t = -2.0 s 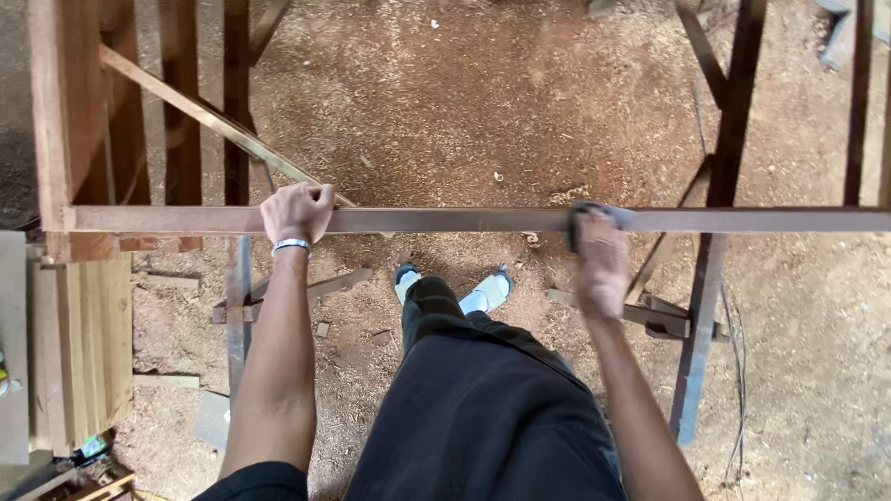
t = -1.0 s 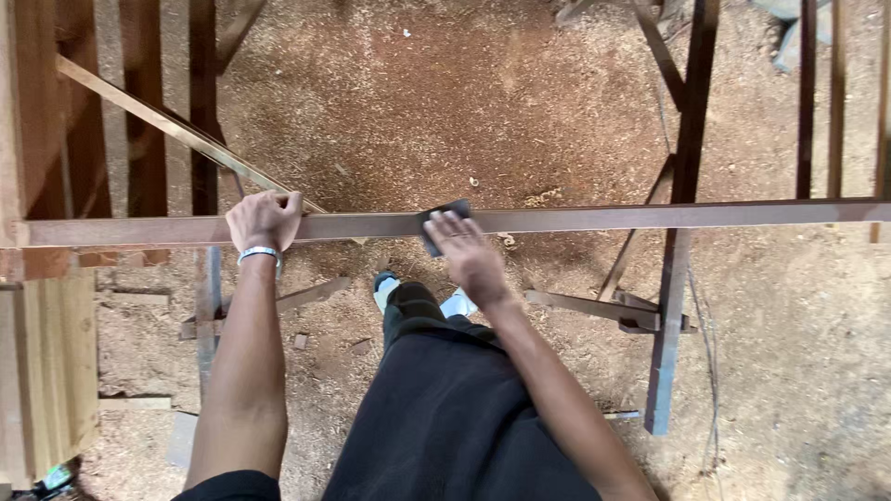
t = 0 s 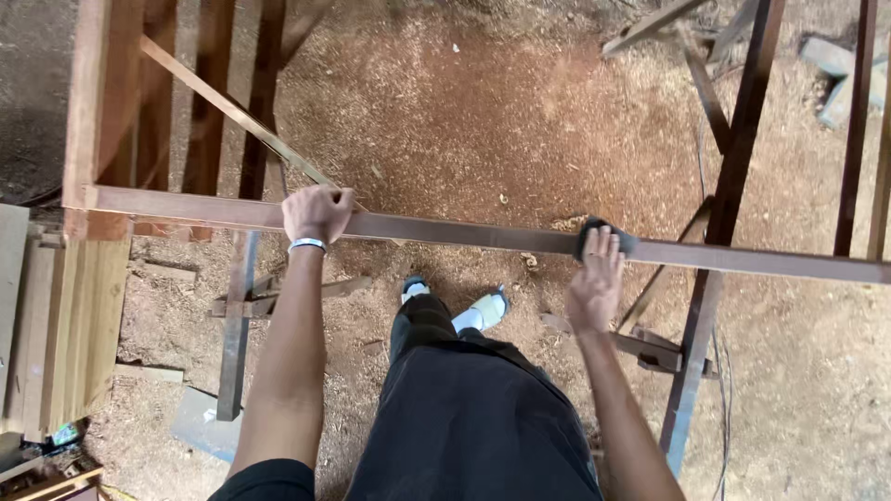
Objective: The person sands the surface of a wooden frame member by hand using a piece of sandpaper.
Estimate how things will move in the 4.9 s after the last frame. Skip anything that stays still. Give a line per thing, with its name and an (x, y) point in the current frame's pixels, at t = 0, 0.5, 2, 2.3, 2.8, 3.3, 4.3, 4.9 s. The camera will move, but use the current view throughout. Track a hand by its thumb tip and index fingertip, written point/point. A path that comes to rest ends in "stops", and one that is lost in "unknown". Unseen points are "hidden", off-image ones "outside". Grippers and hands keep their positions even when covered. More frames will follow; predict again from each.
dark sandpaper piece: (603, 239) (563, 234) (530, 228) (443, 226) (479, 223) (593, 234) (541, 233) (636, 243)
left hand: (345, 190)/(335, 214) (410, 196)/(392, 214) (387, 186)/(382, 204) (388, 190)/(381, 209) (389, 192)/(380, 210) (390, 188)/(377, 209) (396, 204)/(393, 215) (395, 203)/(393, 215)
right hand: (596, 261)/(593, 228) (539, 247)/(549, 223) (498, 238)/(517, 215) (438, 248)/(434, 219) (460, 242)/(469, 214) (560, 236)/(584, 215) (526, 240)/(521, 224) (614, 255)/(603, 246)

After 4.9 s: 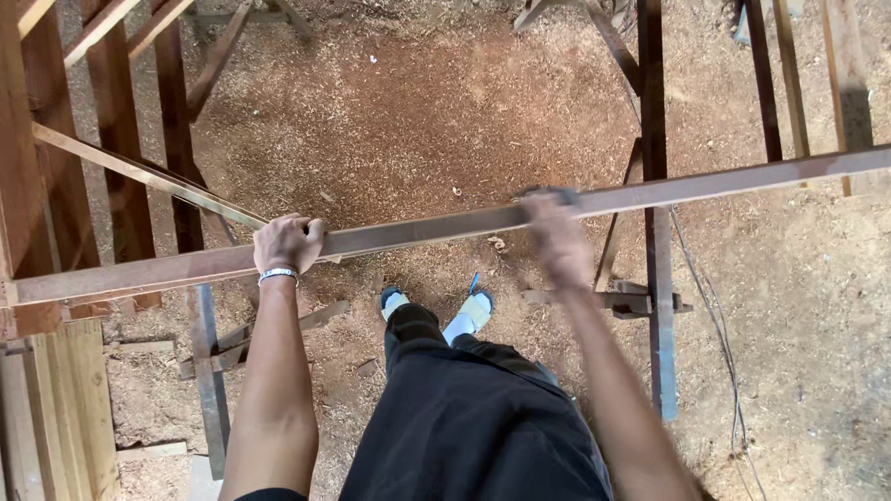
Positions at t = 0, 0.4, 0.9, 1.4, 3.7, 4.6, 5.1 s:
dark sandpaper piece: (548, 205) (476, 224) (483, 214) (566, 203) (513, 206) (650, 185) (681, 183)
right hand: (530, 222)/(521, 216) (473, 245)/(467, 219) (477, 236)/(469, 214) (534, 215)/(539, 192) (502, 225)/(495, 214) (625, 184)/(642, 162) (663, 182)/(673, 167)

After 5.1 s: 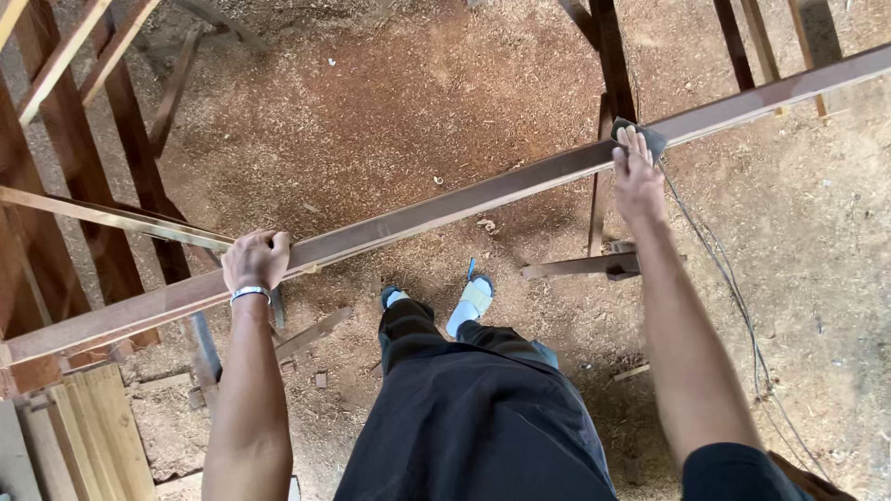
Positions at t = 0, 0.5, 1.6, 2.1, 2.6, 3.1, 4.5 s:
dark sandpaper piece: (638, 142) (535, 160) (460, 191) (421, 209) (500, 188) (583, 159) (434, 190)
right hand: (617, 144)/(629, 125) (530, 147)/(554, 152) (456, 202)/(445, 204) (402, 232)/(400, 215) (475, 217)/(485, 184) (558, 172)/(563, 143) (430, 206)/(421, 192)

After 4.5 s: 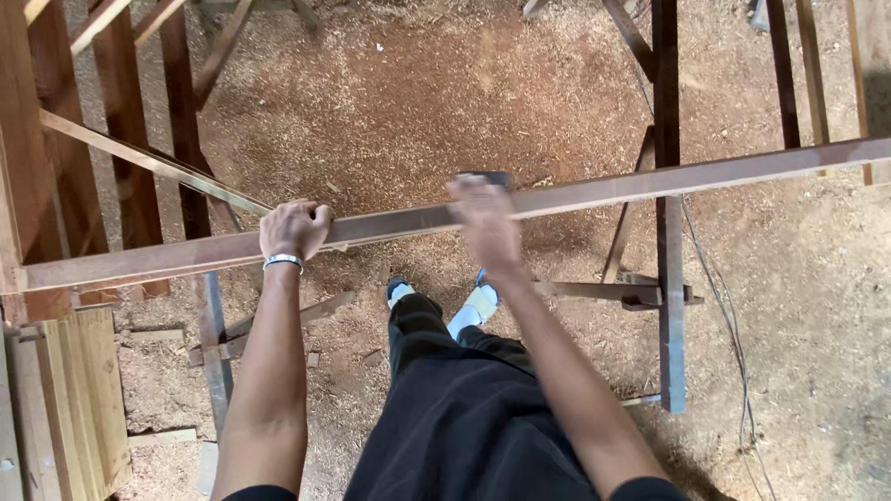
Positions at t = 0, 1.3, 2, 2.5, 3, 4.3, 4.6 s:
dark sandpaper piece: (482, 188) (355, 206) (306, 218) (427, 200) (510, 205) (593, 189) (441, 209)
left hand: (317, 212)/(323, 229) (213, 228)/(210, 223) (201, 232)/(204, 231) (209, 232)/(210, 233) (223, 233)/(222, 231) (332, 225)/(322, 232) (338, 227)/(328, 233)
right hand: (476, 203)/(467, 188) (355, 229)/(332, 205) (291, 215)/(288, 214) (400, 192)/(402, 207) (481, 214)/(482, 195) (570, 178)/(566, 209) (439, 214)/(438, 223)

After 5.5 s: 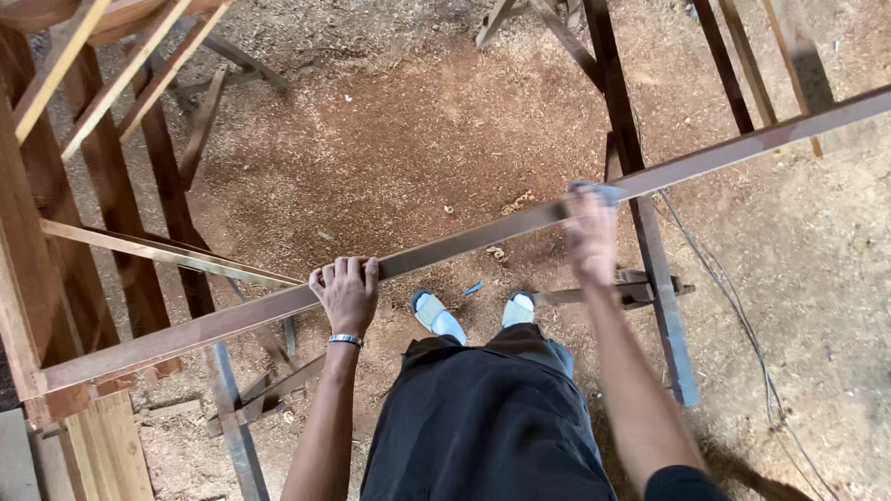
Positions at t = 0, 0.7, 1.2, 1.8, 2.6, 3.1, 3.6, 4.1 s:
dark sandpaper piece: (594, 196) (644, 178) (545, 207) (603, 191) (637, 191) (669, 194) (567, 205) (552, 209)
right hand: (587, 206)/(584, 183) (623, 181)/(623, 167) (537, 229)/(525, 230) (594, 198)/(595, 186) (603, 201)/(610, 182) (636, 206)/(640, 184) (578, 214)/(576, 198) (577, 213)/(569, 209)

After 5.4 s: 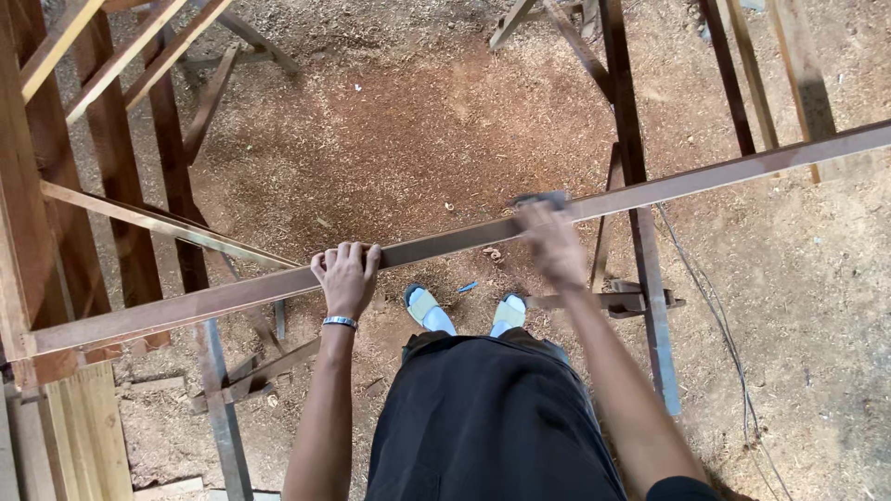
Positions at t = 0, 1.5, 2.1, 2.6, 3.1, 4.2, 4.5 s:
dark sandpaper piece: (540, 206) (654, 184) (634, 184) (672, 191) (578, 206) (529, 217) (657, 185)
left hand: (376, 248)/(364, 252) (404, 272)/(365, 249) stops
right hand: (530, 220)/(519, 216) (608, 191)/(610, 174) (603, 189)/(593, 193) (634, 214)/(627, 190) (566, 238)/(559, 208) (521, 245)/(514, 220) (618, 204)/(617, 178)

